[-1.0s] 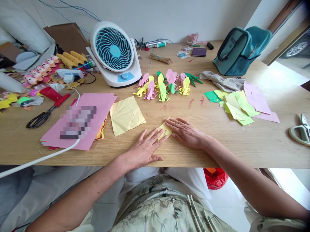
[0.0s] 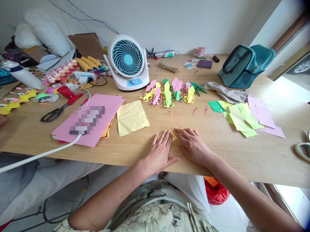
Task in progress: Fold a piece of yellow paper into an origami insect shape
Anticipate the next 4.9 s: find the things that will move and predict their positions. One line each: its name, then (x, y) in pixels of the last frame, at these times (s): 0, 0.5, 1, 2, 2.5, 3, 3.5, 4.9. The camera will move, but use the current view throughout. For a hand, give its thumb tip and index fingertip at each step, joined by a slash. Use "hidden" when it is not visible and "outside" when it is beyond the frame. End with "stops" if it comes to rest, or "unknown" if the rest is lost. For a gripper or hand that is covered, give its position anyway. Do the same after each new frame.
small folded yellow paper: (173, 136) (168, 137) (163, 138) (165, 137) (165, 137) (167, 138) (165, 137) (162, 136)
left hand: (181, 159)/(173, 135) (176, 162)/(172, 136) (174, 166)/(174, 140) (171, 174)/(172, 141) (171, 170)/(171, 141) (172, 169)/(172, 141) (171, 165)/(174, 140) (182, 170)/(174, 138)
right hand: (179, 144)/(171, 130) (174, 156)/(171, 136) (172, 158)/(171, 137) (172, 161)/(173, 138) (172, 160)/(174, 138) (178, 157)/(179, 138) (175, 156)/(174, 136) (174, 157)/(173, 139)

